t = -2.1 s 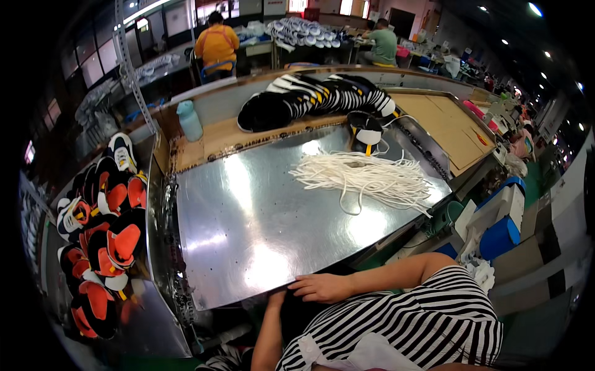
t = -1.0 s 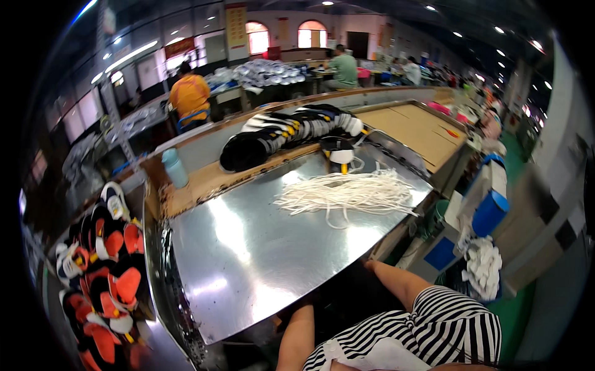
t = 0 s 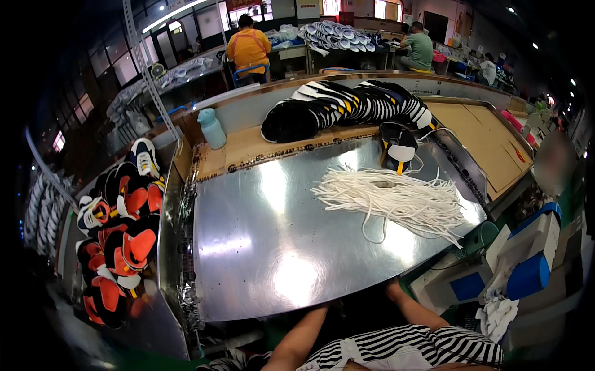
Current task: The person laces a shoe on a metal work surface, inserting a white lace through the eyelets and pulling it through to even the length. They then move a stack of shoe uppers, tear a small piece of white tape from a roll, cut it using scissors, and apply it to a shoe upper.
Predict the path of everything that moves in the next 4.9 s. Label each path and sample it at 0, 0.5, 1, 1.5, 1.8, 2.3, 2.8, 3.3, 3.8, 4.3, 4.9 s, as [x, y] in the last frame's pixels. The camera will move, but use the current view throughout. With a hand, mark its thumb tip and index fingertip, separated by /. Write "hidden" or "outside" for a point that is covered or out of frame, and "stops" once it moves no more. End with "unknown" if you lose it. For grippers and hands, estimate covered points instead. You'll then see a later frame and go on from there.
navy and white shoe upper: [398, 147] [398, 147] [398, 147] [398, 147] [404, 140] [320, 135] [310, 246] [310, 246] [310, 246] [310, 246] [297, 233]
white shoelace: [435, 131] [435, 131] [435, 131] [435, 131] [435, 131] [371, 113] [314, 230] [314, 230] [314, 230] [314, 230] [319, 235]
small lacing hook tool: [381, 184] [381, 184] [381, 184] [381, 184] [383, 184] [387, 185] [395, 151] [377, 160] hidden hidden [335, 228]
left hand: [339, 272]/[338, 269] [281, 307]/[279, 305] [284, 299]/[279, 298] [319, 319]/[321, 313] [408, 166]/[409, 146] [274, 153]/[279, 147] [239, 254]/[235, 246] [332, 226]/[327, 193] unknown
right hand: [382, 272]/[382, 267] [396, 318]/[396, 319] [388, 301]/[390, 302] [407, 298]/[398, 302] [392, 239]/[384, 233] [394, 198]/[389, 195] [394, 153]/[393, 151] [384, 169]/[378, 164] [406, 187]/[406, 185] [387, 212]/[386, 210] [330, 233]/[332, 230]

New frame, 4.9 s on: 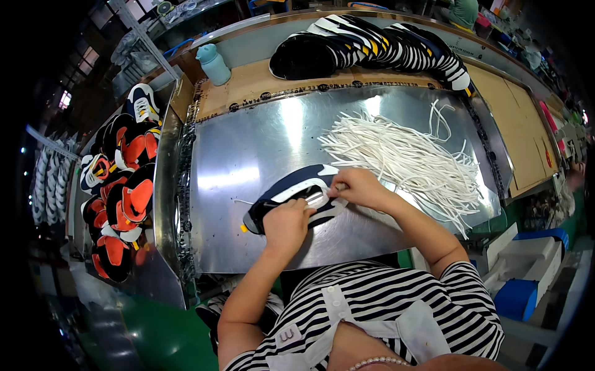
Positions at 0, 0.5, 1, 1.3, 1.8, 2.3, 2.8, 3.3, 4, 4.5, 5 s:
navy and white shoe upper: [293, 195] [279, 166] [313, 203] [310, 201] [313, 197] [317, 198] [318, 196] [325, 199] [300, 198] [307, 197] [322, 180]
white shoelace: [318, 197] [346, 210] [344, 205] [339, 194] [334, 185] [336, 185] [336, 183] [340, 191] [338, 228] [339, 224] [271, 188]
small lacing hook tool: [338, 187] [405, 258] [354, 189] [346, 181] [348, 209] [349, 206] [348, 206] [348, 209] [363, 177] [366, 180] [379, 176]
left hand: [310, 208]/[301, 207] [291, 178]/[285, 171] [322, 211]/[318, 203] [332, 206]/[323, 207] [331, 202]/[321, 203] [333, 202]/[324, 206] [333, 203]/[326, 204] [328, 214]/[332, 205] [329, 204]/[327, 216] [317, 205]/[315, 198] [195, 202]/[194, 202]
right hand: [331, 194]/[335, 189] [391, 263]/[389, 259] [340, 192]/[337, 190] [332, 183]/[331, 178] [351, 213]/[352, 211] [353, 213]/[354, 211] [351, 213]/[352, 210] [353, 218]/[353, 209] [344, 187]/[353, 171] [347, 187]/[357, 176] [357, 176]/[367, 167]

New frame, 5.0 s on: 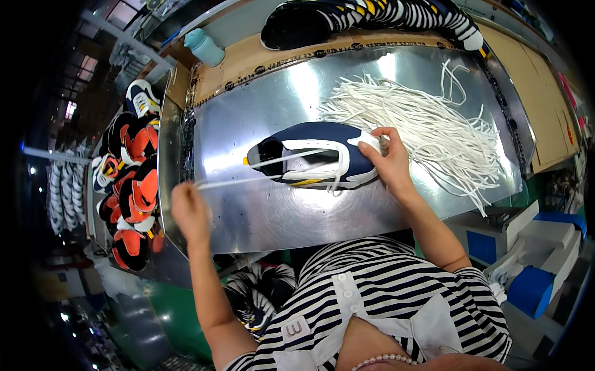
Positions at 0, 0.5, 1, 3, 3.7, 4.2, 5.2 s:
navy and white shoe upper: [314, 156] [307, 165] [300, 165] [307, 174] [303, 174] [304, 173] [313, 182]
white shoelace: [270, 166] [342, 171] [328, 162] [334, 184] [323, 176] [319, 174] [333, 182]
small lacing hook tool: [384, 146] [371, 126] [346, 150] hidden [338, 179] [328, 190] [360, 129]
left hand: [194, 190]/[194, 189] [291, 162]/[289, 161] [295, 176]/[293, 171] [314, 189]/[314, 183] [314, 192]/[303, 184] [319, 194]/[307, 189] [327, 210]/[315, 200]
right hand: [359, 146]/[371, 135] [366, 134]/[374, 133] [330, 159]/[329, 153] [327, 150]/[328, 141] [340, 180]/[338, 169] [332, 191]/[335, 181] [330, 153]/[327, 144]

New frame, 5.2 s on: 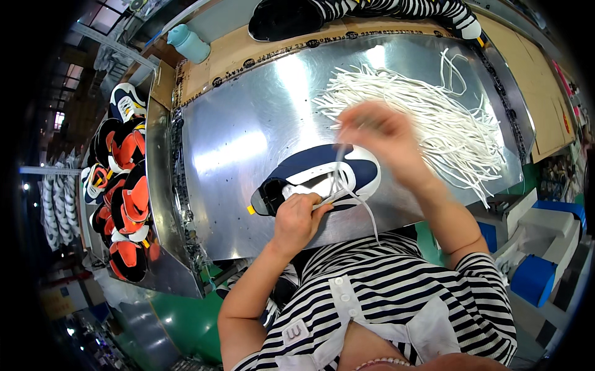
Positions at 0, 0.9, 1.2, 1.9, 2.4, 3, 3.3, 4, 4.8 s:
navy and white shoe upper: [316, 180] [311, 182] [310, 174] [308, 161] [305, 149] [309, 160] [307, 163] [314, 162] [305, 177]
white shoelace: [340, 181] [330, 190] [319, 189] [325, 164] [337, 182] [335, 169] [334, 156] [329, 153] [330, 190]
small lacing hook tool: [368, 123] [331, 177] [335, 176] [344, 173] [368, 238] [358, 181] [351, 147] [346, 176] [365, 139]
left hand: [331, 208]/[318, 199] [315, 187]/[300, 175] [313, 186]/[303, 170] [322, 189]/[309, 172] [310, 166]/[304, 153] [319, 179]/[317, 166] [328, 181]/[319, 168] [332, 178]/[320, 174] [331, 200]/[327, 197]
right hand: [336, 150]/[332, 139] [336, 184]/[338, 175] [322, 181]/[324, 169] [338, 187]/[346, 179] [361, 238]/[358, 226] [342, 192]/[342, 188] [340, 151]/[339, 145] [351, 180]/[355, 178] [340, 188]/[332, 176]

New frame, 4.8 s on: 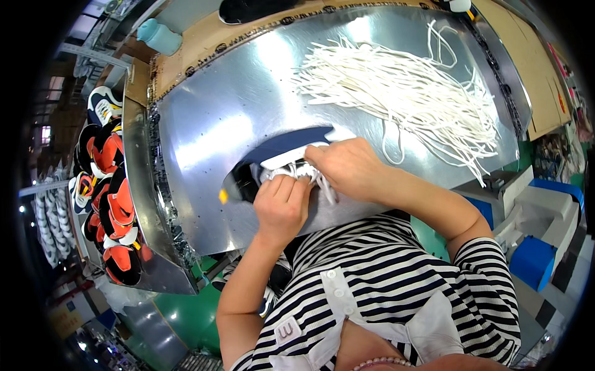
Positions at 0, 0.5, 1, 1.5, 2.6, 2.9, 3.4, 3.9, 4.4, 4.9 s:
navy and white shoe upper: [284, 165] [301, 164] [307, 174] [297, 175] [298, 174] [299, 173] [298, 168] [301, 168] [306, 164] [305, 148]
white shoelace: [311, 176] [321, 153] [331, 151] [315, 175] [320, 180] [319, 179] [308, 182] [320, 174] [313, 178] [315, 148]
small lacing hook tool: [343, 119] [357, 81] [361, 70] [329, 152] [325, 165] [326, 165] [327, 154] [327, 144] [312, 175] [325, 177]
left hand: [313, 187]/[309, 184] [314, 189]/[303, 171] [327, 201]/[305, 153] [312, 173]/[288, 145] [303, 175]/[290, 151] [300, 176]/[289, 152] [304, 176]/[298, 152] [304, 170]/[283, 143] [307, 169]/[293, 147] [290, 146]/[278, 132]
right hand: [322, 174]/[312, 162] [338, 89]/[332, 80] [342, 74]/[339, 72] [314, 162]/[312, 159] [330, 168]/[332, 162] [333, 167]/[336, 163] [314, 171]/[311, 156] [326, 148]/[324, 138] [322, 172]/[314, 165] [323, 186]/[316, 176]

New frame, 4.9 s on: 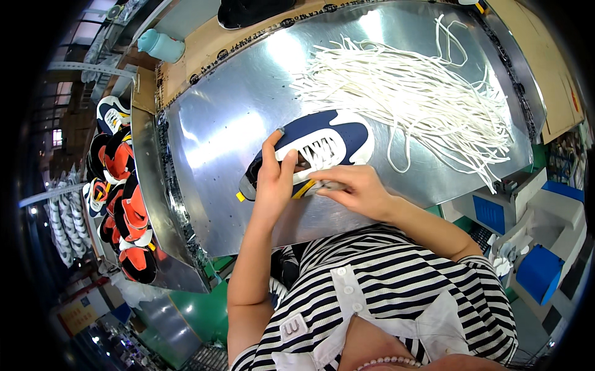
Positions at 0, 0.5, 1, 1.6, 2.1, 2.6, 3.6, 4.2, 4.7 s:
navy and white shoe upper: [309, 154] [298, 172] [291, 174] [294, 169] [295, 167] [299, 168] [298, 179] [260, 155] [175, 174]
white shoelace: [318, 155] [304, 180] [298, 176] [303, 166] [302, 164] [306, 166] [286, 186] [276, 149] hidden
small lacing hook tool: [328, 185] [331, 185] [321, 174] [323, 190] [317, 187] [313, 184] [313, 134] hidden hidden
left hand: [293, 153]/[282, 138] [297, 192]/[288, 182] [301, 196]/[290, 189] [303, 189]/[295, 181] [301, 189]/[294, 180] [307, 195]/[303, 182] [250, 226]/[251, 190] [249, 194]/[228, 186] [181, 162]/[139, 154]
right hand: [326, 193]/[319, 183] [316, 191]/[322, 188] [303, 180]/[307, 179] [324, 191]/[328, 186] [323, 188]/[328, 186] [322, 184]/[327, 180] [310, 140]/[312, 130] [278, 125]/[280, 116] [350, 143]/[348, 134]

